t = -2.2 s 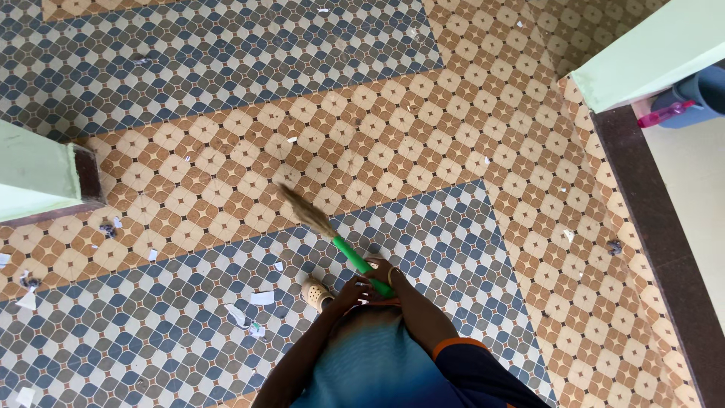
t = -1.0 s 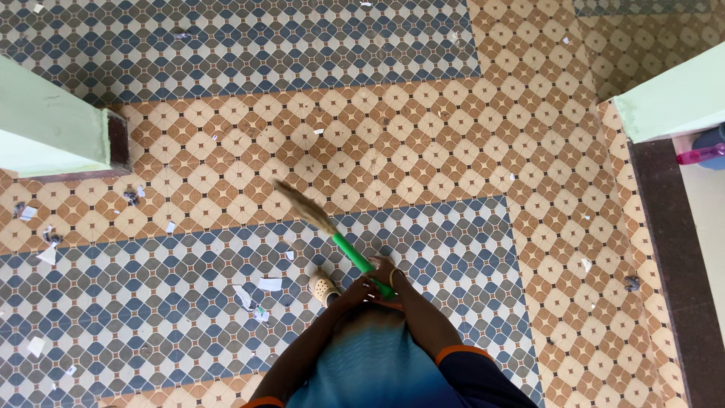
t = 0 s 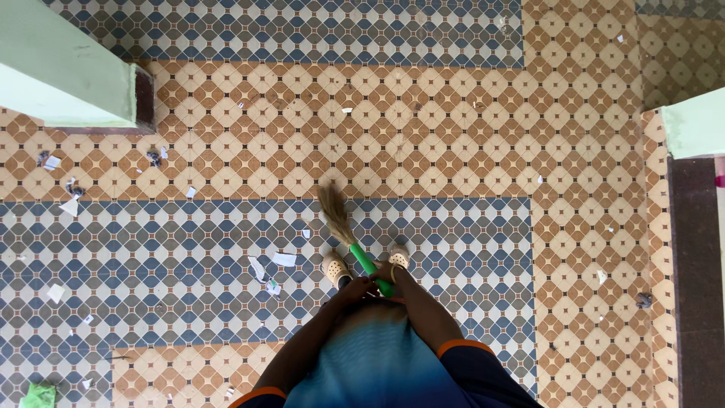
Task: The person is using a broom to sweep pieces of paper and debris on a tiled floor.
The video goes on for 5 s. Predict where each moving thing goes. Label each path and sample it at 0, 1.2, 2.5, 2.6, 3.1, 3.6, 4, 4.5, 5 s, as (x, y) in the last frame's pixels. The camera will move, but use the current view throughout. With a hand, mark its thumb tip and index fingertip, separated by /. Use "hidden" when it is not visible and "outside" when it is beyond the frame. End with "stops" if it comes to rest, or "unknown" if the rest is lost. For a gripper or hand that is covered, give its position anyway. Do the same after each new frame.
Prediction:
grass broom with green handle: (352, 243) (332, 189) (320, 129) (304, 135) (258, 126) (235, 119) (190, 137) (173, 73) (165, 125)
left hand: (382, 281)/(383, 286) (377, 217)/(380, 219) (358, 157)/(350, 159) (350, 158)/(344, 162) (318, 137)/(321, 145) (279, 116)/(279, 121) (235, 108)/(243, 114) (227, 74)/(224, 85) (198, 111)/(203, 119)
right hand: (364, 279)/(362, 263) (351, 221)/(350, 207) (334, 167)/(336, 150) (325, 171)/(325, 152) (293, 150)/(293, 136) (262, 136)/(264, 127) (227, 134)/(224, 132) (208, 94)/(208, 86) (195, 133)/(197, 133)

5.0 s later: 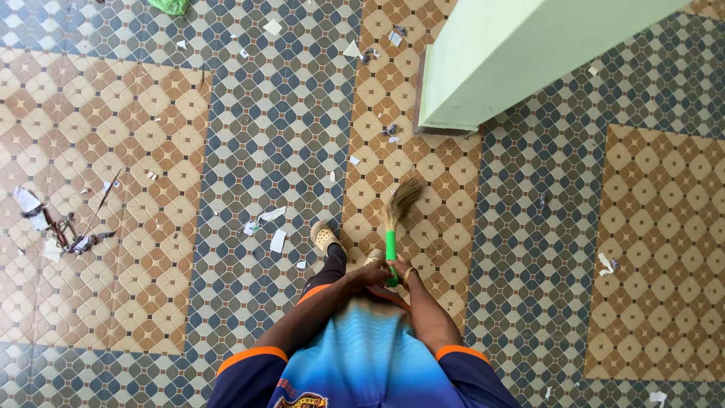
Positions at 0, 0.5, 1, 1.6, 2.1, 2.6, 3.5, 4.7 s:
grass broom with green handle: (391, 229) (328, 186) (368, 153) (345, 155) (370, 124) (367, 136) (314, 119) (250, 125)
dark crumpled scrap: (390, 130) (390, 130) (368, 114) (318, 77) (226, 115) stops
small square paper scrap: (353, 161) (285, 146) (289, 148) (289, 148) (289, 148) (289, 148) (289, 148) hidden
left hand: (397, 275)/(392, 270) (355, 233)/(356, 238) (357, 212)/(355, 207) (364, 201)/(363, 202) (379, 193)/(376, 188) (393, 177)/(391, 185) (343, 150)/(337, 153) (280, 154)/(281, 156)
right hand: (380, 258)/(383, 249) (334, 222)/(344, 203) (349, 192)/(369, 182) (348, 194)/(360, 181) (361, 172)/(378, 157) (369, 171)/(374, 164) (324, 150)/(327, 146) (268, 159)/(273, 141)

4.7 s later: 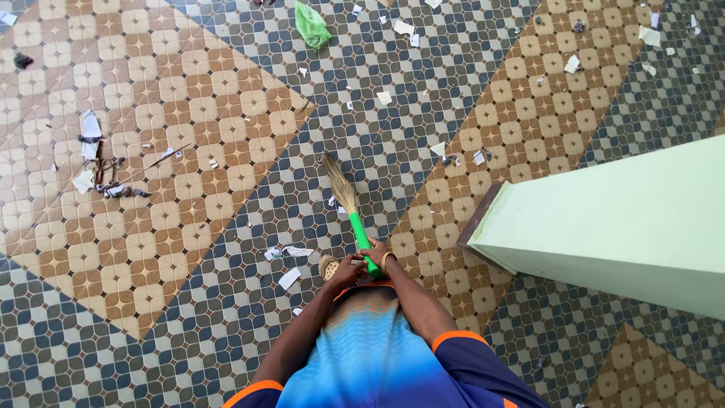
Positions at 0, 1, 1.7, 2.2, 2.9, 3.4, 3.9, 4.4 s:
grass broom with green handle: (353, 213) (300, 167) (217, 143) (130, 154) (42, 187) outside outside outside
left hand: (371, 258)/(368, 254) (323, 189)/(333, 196) (236, 165)/(257, 175) (161, 179)/(172, 182) (42, 219)/(59, 224) outside outside outside
right hand: (354, 249)/(361, 230) (323, 200)/(322, 183) (228, 170)/(232, 161) (135, 197)/(150, 178) (27, 238)/(61, 218) outside outside outside

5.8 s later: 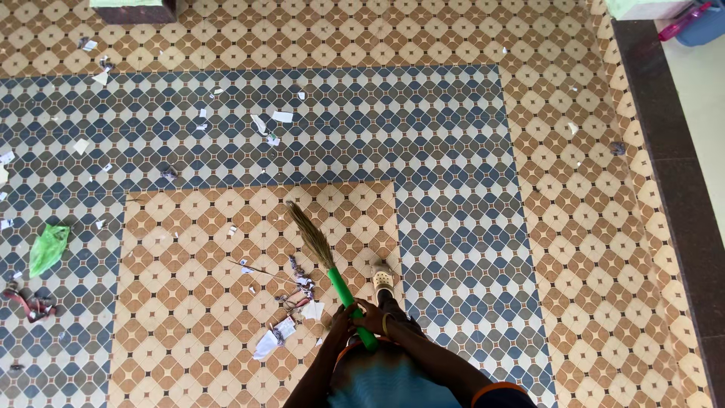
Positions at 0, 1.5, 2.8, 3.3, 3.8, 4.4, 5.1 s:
grass broom with green handle: (333, 273) (381, 224) (307, 338) (309, 314) (294, 316) (304, 276) (253, 233)
clump of paper and dark strips: (288, 315) (288, 315) (253, 343) (266, 348) stops
left hand: (357, 298)/(359, 295) (402, 245)/(397, 245) (332, 343)/(337, 337) (353, 335)/(337, 331) (321, 327)/(323, 325) (342, 304)/(336, 299) (290, 239)/(295, 243)
right hand: (346, 322)/(345, 293) (388, 264)/(387, 245) (324, 362)/(321, 352) (356, 347)/(351, 330) (324, 339)/(317, 325) (337, 312)/(330, 292) (284, 248)/(280, 243)

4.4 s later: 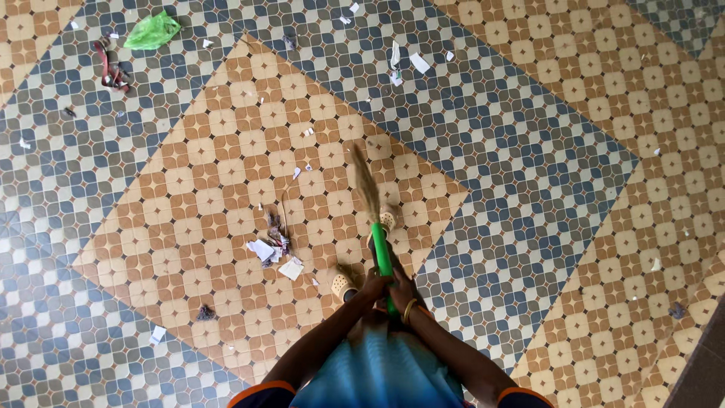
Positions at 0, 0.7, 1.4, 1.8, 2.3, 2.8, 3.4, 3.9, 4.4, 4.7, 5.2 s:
grass broom with green handle: (377, 227) (359, 157) (408, 119) (355, 117) (401, 93) (388, 75) (434, 40) (409, 44) (441, 23) (442, 28) (417, 33)
white and teal paper scrap: (395, 77) (395, 77) (395, 77) (395, 77) (395, 77) (395, 77) (395, 77) outside (326, 98) stops
rectangular white paper piece: (420, 63) (420, 63) (420, 63) (420, 63) (420, 63) (420, 63) (420, 63) (420, 63) (420, 63) (420, 63) outside
long torn paper piece: (395, 54) (395, 54) (395, 54) (395, 54) (395, 54) (395, 54) (395, 54) (395, 54) (395, 54) (395, 54) outside
left hand: (396, 275)/(391, 266) (387, 187)/(387, 192) (404, 148)/(404, 153) (387, 135)/(386, 137) (402, 135)/(401, 138) (415, 97)/(416, 102) (446, 87)/(446, 97) (448, 67)/(444, 77) (450, 74)/(430, 77) (449, 55)/(428, 65) (459, 76)/(456, 72)
right hand: (385, 276)/(388, 255) (378, 191)/(374, 183) (389, 127)/(392, 128) (356, 144)/(359, 140) (384, 121)/(394, 116) (384, 105)/(386, 104) (423, 69)/(431, 67) (410, 74)/(411, 70) (437, 50)/(443, 59) (431, 39)/(431, 53) (421, 54)/(422, 58)

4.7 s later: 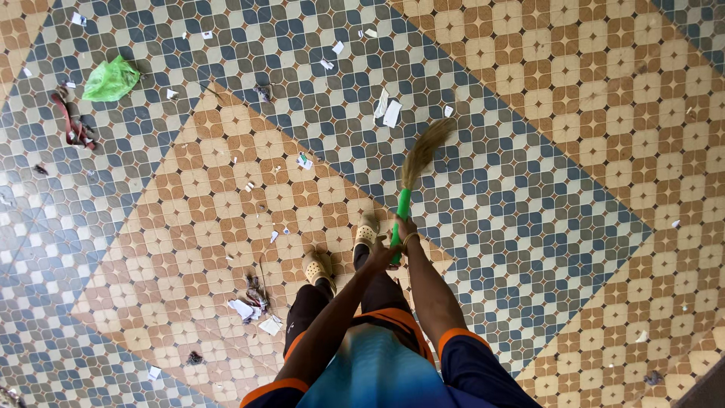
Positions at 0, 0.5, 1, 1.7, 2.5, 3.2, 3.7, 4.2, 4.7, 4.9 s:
grass broom with green handle: (406, 192) (369, 215) (447, 174) (379, 174) (422, 124) (430, 118) (393, 96) (330, 101) (376, 41) (367, 29)
rectangular white paper piece: (392, 113) (308, 109) (296, 100) stops
long torn paper piece: (382, 104) (316, 108) (306, 102) stops
small white paper scrap: (449, 111) (449, 111) (449, 111) (355, 80) (313, 111) stops
left hand: (404, 245)/(385, 236) (404, 298)/(406, 280) (416, 232)/(417, 227) (382, 260)/(381, 245) (424, 195)/(422, 196) (418, 206)/(419, 197) (400, 159)/(404, 167) (365, 192)/(364, 184) (377, 104)/(382, 119) (379, 91)/(383, 106)
right hand: (391, 207)/(393, 211) (370, 251)/(376, 236) (423, 194)/(429, 195) (368, 218)/(381, 209) (405, 162)/(422, 148) (407, 165)/(423, 159) (383, 141)/(395, 127) (333, 152)/(346, 134) (360, 74)/(371, 68) (357, 71)/(365, 61)

